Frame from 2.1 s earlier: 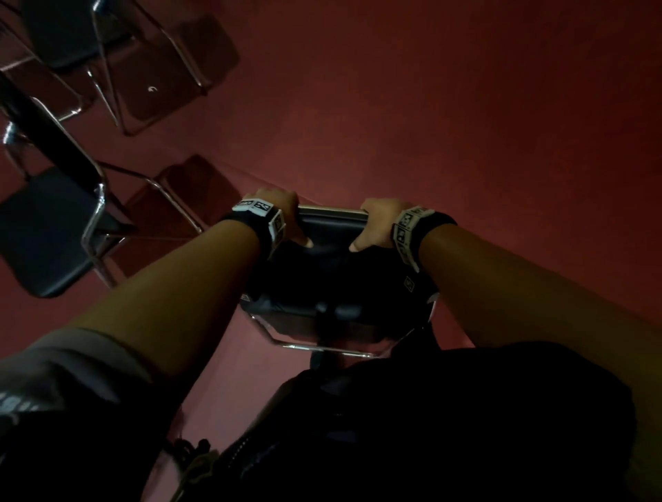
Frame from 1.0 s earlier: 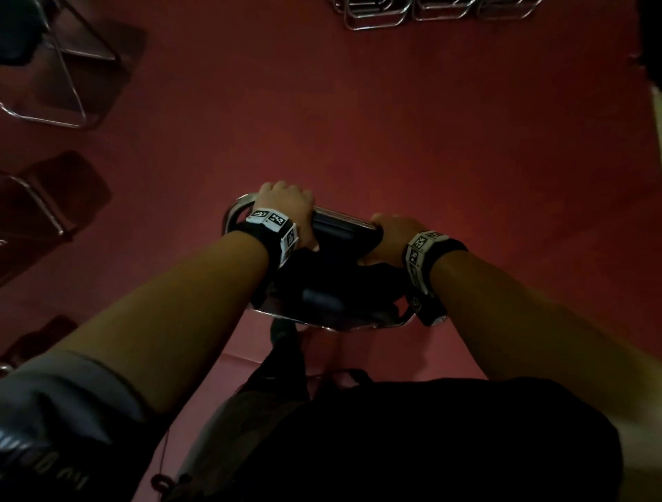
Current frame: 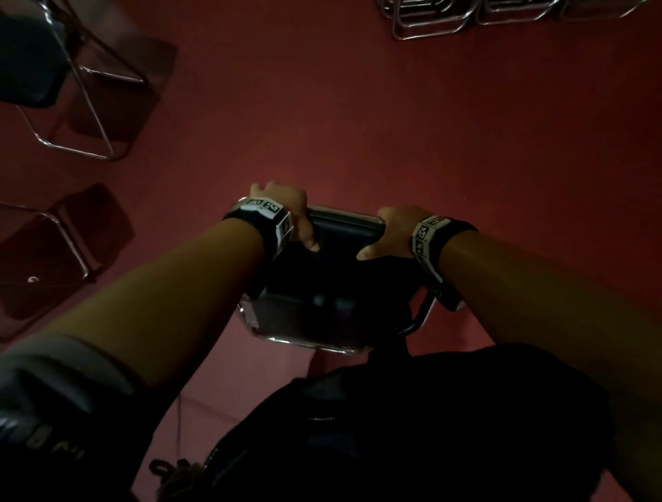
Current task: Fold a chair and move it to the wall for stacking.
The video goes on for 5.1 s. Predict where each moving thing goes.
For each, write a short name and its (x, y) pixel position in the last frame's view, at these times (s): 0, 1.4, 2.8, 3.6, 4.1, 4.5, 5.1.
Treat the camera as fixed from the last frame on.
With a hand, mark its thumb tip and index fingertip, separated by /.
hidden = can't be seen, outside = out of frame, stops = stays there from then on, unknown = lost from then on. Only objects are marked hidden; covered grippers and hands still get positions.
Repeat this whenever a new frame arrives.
black folding chair with chrome frame: (333, 282) (461, 25) outside outside outside outside outside
left hand: (321, 252)/(296, 219) outside outside outside outside outside outside
right hand: (355, 255)/(378, 227) outside outside outside outside outside outside

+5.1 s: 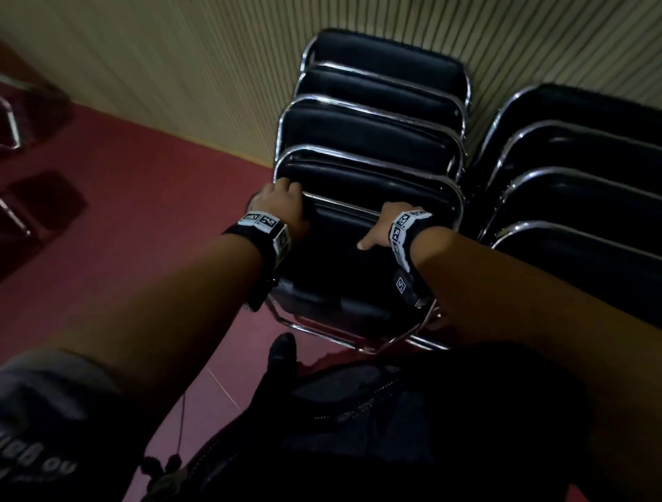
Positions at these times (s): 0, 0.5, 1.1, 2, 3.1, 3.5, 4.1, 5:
black folding chair with chrome frame: (339, 274) (276, 311) hidden hidden hidden hidden hidden hidden
left hand: (308, 222)/(294, 195) (192, 243)/(179, 229) outside outside outside outside outside outside
right hand: (354, 249)/(384, 221) (191, 209)/(216, 215) outside outside outside outside outside outside

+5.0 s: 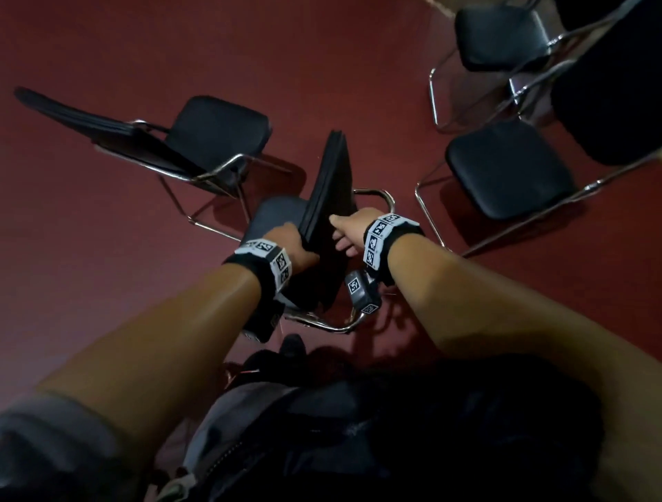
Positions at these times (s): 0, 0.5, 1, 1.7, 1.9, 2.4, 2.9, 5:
black folding chair with chrome frame: (305, 238) (317, 249) (311, 249) (293, 228) (285, 228) (290, 229) (327, 242) (373, 266)
left hand: (318, 254)/(291, 237) (329, 220)/(313, 204) (329, 214)/(316, 199) (314, 208)/(302, 193) (296, 211)/(283, 196) (293, 228)/(285, 201) (367, 276)/(348, 239) (336, 222)/(320, 198)
right hand: (328, 216)/(333, 241) (375, 254)/(373, 266) (363, 254)/(371, 267) (327, 188)/(326, 224) (299, 171)/(307, 214) (282, 170)/(303, 207) (349, 214)/(354, 238) (415, 225)/(422, 233)

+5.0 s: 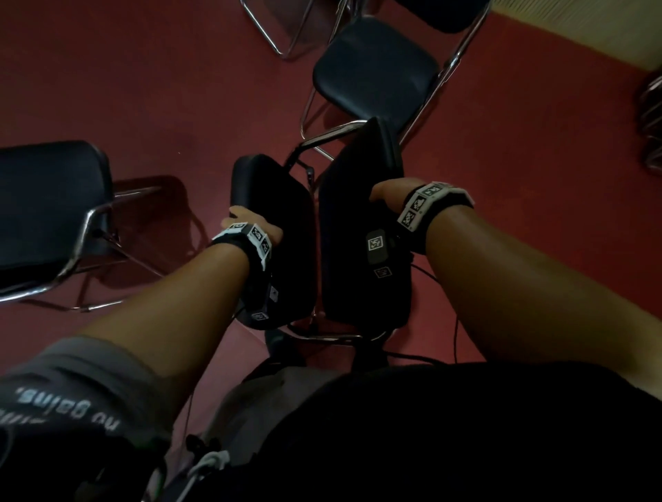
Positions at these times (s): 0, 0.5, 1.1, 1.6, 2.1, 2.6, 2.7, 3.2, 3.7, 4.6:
black folding chair with chrome frame: (319, 238) (382, 241) (458, 231) (460, 206) (475, 205) (617, 225) (659, 226) outside outside outside
left hand: (275, 232)/(238, 215) (349, 234)/(356, 220) (448, 170)/(435, 167) (460, 154)/(491, 124) (506, 177)/(505, 159) (661, 198)/(643, 177) outside outside outside outside
right hand: (366, 197)/(374, 199) (397, 179)/(426, 194) (501, 161)/(490, 190) (490, 125)/(478, 149) (500, 207)/(513, 216) (644, 224)/(642, 234) outside outside outside outside

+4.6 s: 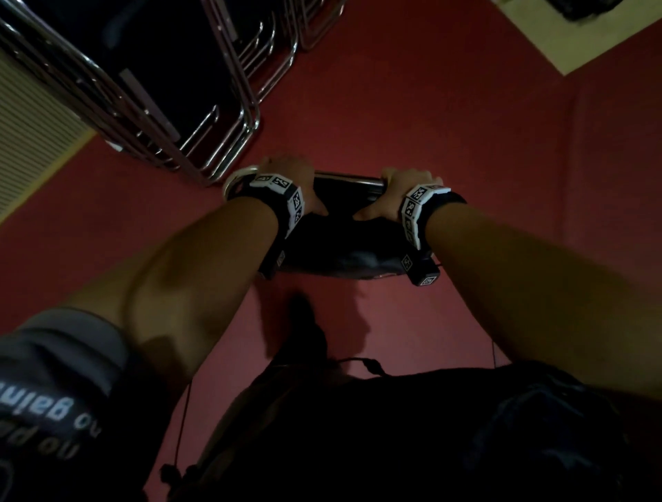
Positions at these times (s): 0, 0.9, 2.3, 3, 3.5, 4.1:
black folding chair with chrome frame: (341, 230) (310, 140) outside outside outside outside
left hand: (330, 217)/(302, 186) (296, 91)/(269, 80) outside outside outside outside
right hand: (353, 216)/(384, 196) (307, 82)/(333, 74) outside outside outside outside

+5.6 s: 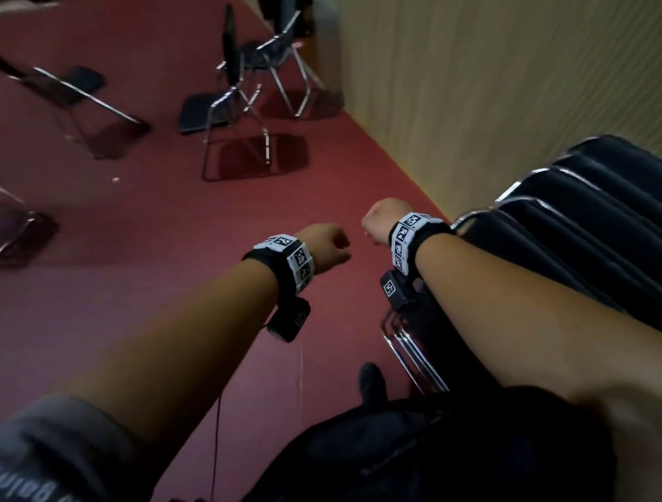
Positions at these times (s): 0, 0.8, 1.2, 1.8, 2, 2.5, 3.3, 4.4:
black folding chair with chrome frame: (219, 112) (219, 112) (219, 112) (219, 112) (219, 112) (219, 112) (224, 110) (228, 126)
left hand: (348, 254)/(345, 244) (167, 178)/(168, 181) (147, 125)/(149, 129) (187, 58)/(188, 61) (188, 50)/(191, 55) (193, 18)/(194, 21) (213, 5)/(211, 16) (191, 20)/(186, 20)
right hand: (364, 219)/(367, 232) (176, 164)/(182, 173) (160, 116)/(166, 126) (201, 53)/(205, 61) (205, 52)/(210, 59) (212, 20)/(218, 28) (222, 13)/(216, 12) (225, 54)/(234, 64)

